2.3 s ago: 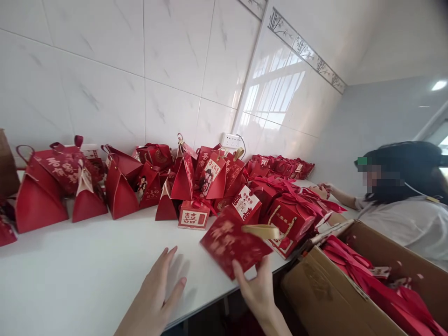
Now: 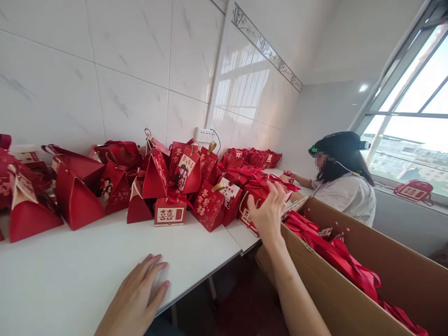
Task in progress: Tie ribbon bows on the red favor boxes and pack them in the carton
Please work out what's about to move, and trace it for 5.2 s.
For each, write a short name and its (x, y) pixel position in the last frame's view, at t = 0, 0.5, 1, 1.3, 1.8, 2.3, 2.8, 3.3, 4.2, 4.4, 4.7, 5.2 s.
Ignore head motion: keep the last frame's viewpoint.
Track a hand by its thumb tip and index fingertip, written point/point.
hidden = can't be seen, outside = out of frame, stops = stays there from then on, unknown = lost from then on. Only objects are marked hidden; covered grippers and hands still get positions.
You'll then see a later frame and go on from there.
red square favor box with ribbon bow and rope handles: (253, 206) (259, 207) (173, 254) (142, 275) (107, 305) (108, 305) (129, 290) (122, 301) (110, 321) (107, 323) (128, 298) (129, 315)
left hand: (167, 280)/(168, 267) (169, 280)/(169, 264) (126, 271)/(129, 252) (128, 271)/(120, 249) outside outside (97, 335)/outside unknown
right hand: (254, 197)/(267, 184) (259, 207)/(278, 193) (182, 270)/(195, 226) (153, 303)/(166, 242) (176, 251)/(176, 254) (161, 253)/(166, 273) (176, 260)/(174, 285) (223, 219)/(229, 233) (181, 160)/(165, 170) (219, 175)/(232, 208) (154, 272)/(176, 272) (163, 260)/(180, 271)

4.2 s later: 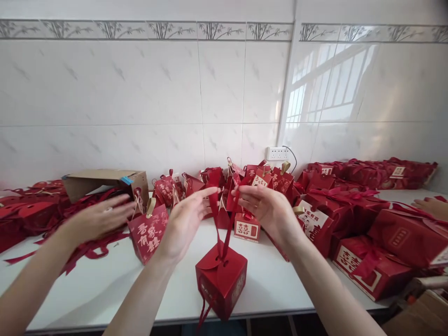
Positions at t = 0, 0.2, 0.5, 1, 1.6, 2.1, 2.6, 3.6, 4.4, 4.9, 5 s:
red square favor box with ribbon bow and rope handles: (222, 279) (220, 280) (222, 279) (223, 291) (222, 291) (230, 293) (226, 296) stops
left hand: (196, 194)/(207, 194) (151, 211)/(151, 204) (208, 258)/(210, 255) (209, 283)/(194, 304) (205, 273)/(192, 296) (207, 274)/(200, 298) (204, 282)/(199, 294) (216, 257)/(214, 262) (209, 266)/(211, 272) (225, 255)/(221, 257) (221, 258)/(218, 261)
right hand: (256, 185)/(245, 192) (291, 199)/(309, 234) (237, 269)/(253, 279) (243, 263)/(257, 280) (243, 270)/(250, 283) (241, 275)/(240, 282) (224, 266)/(218, 272) (224, 268)/(220, 268) (223, 267)/(219, 269) (225, 273)/(222, 281) (226, 271)/(222, 276)

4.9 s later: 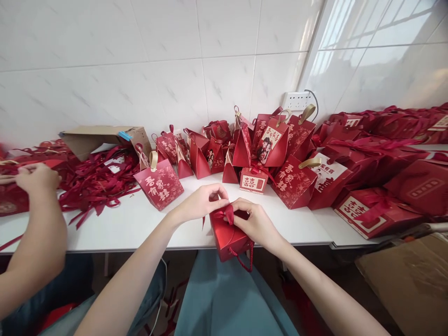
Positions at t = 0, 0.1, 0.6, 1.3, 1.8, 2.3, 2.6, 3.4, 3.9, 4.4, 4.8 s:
red square favor box with ribbon bow and rope handles: (230, 232) (232, 233) (234, 234) (233, 231) (234, 227) stops
left hand: (230, 202)/(226, 203) (226, 204)/(224, 207) (229, 218)/(229, 219) (230, 204)/(229, 220) (223, 202)/(225, 214) (215, 220)/(216, 224) (218, 221)/(214, 229) (210, 219)/(206, 231) (211, 222)/(215, 217) (212, 224)/(232, 214) (211, 225)/(231, 215)
right hand: (230, 216)/(227, 222) (231, 214)/(227, 218) (232, 213)/(233, 215) (233, 215)/(235, 214) (241, 211)/(240, 216) (257, 212)/(246, 217) (250, 211)/(255, 220) (245, 210)/(257, 223) (215, 201)/(222, 209) (214, 203)/(212, 206) (223, 184)/(224, 188)

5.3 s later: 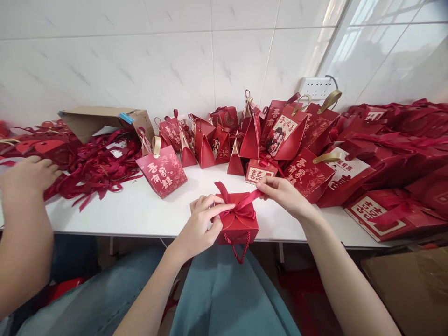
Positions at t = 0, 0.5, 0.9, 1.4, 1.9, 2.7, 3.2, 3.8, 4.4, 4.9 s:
red square favor box with ribbon bow and rope handles: (237, 218) (235, 218) (235, 217) (234, 220) (236, 220) (240, 219) (236, 219) (239, 208) stops
left hand: (215, 216)/(235, 209) (212, 211)/(210, 206) (217, 207)/(215, 214) (215, 205)/(211, 216) (217, 208)/(210, 216) (220, 206)/(213, 220) (195, 198)/(207, 197) (220, 205)/(215, 221) (225, 220)/(223, 237) (226, 224)/(226, 242)
right hand: (252, 185)/(257, 193) (260, 190)/(261, 194) (245, 206)/(256, 216) (250, 203)/(265, 219) (254, 204)/(264, 221) (261, 206)/(268, 224) (263, 218)/(270, 205) (249, 224)/(261, 186) (262, 214)/(261, 218) (257, 252)/(246, 240)

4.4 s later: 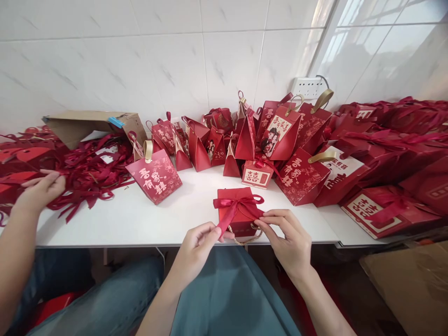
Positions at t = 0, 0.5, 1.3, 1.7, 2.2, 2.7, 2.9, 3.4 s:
red square favor box with ribbon bow and rope handles: (237, 213) (239, 216) (238, 218) (250, 218) (268, 223) (408, 214) (405, 219) outside
left hand: (222, 227)/(221, 244) (223, 231)/(225, 250) (225, 199)/(223, 204) (249, 238)/(254, 240) (234, 207)/(233, 216) (252, 233)/(280, 217) (249, 230)/(279, 217) (251, 224)/(279, 216)
right hand: (260, 218)/(259, 222) (256, 260)/(245, 247) (243, 237)/(255, 188) (250, 242)/(282, 190) (273, 250)/(308, 194) outside/(395, 201) outside/(411, 211) outside

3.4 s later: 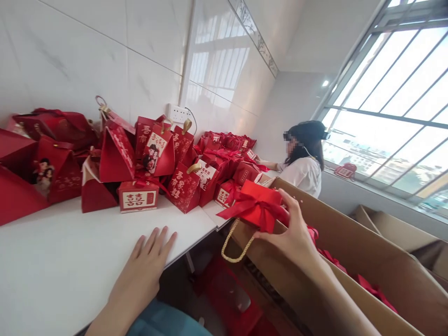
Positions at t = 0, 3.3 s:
left hand: (141, 266)/(174, 237) (167, 272)/(179, 238)
right hand: (257, 227)/(279, 188) (220, 260)/(221, 262)

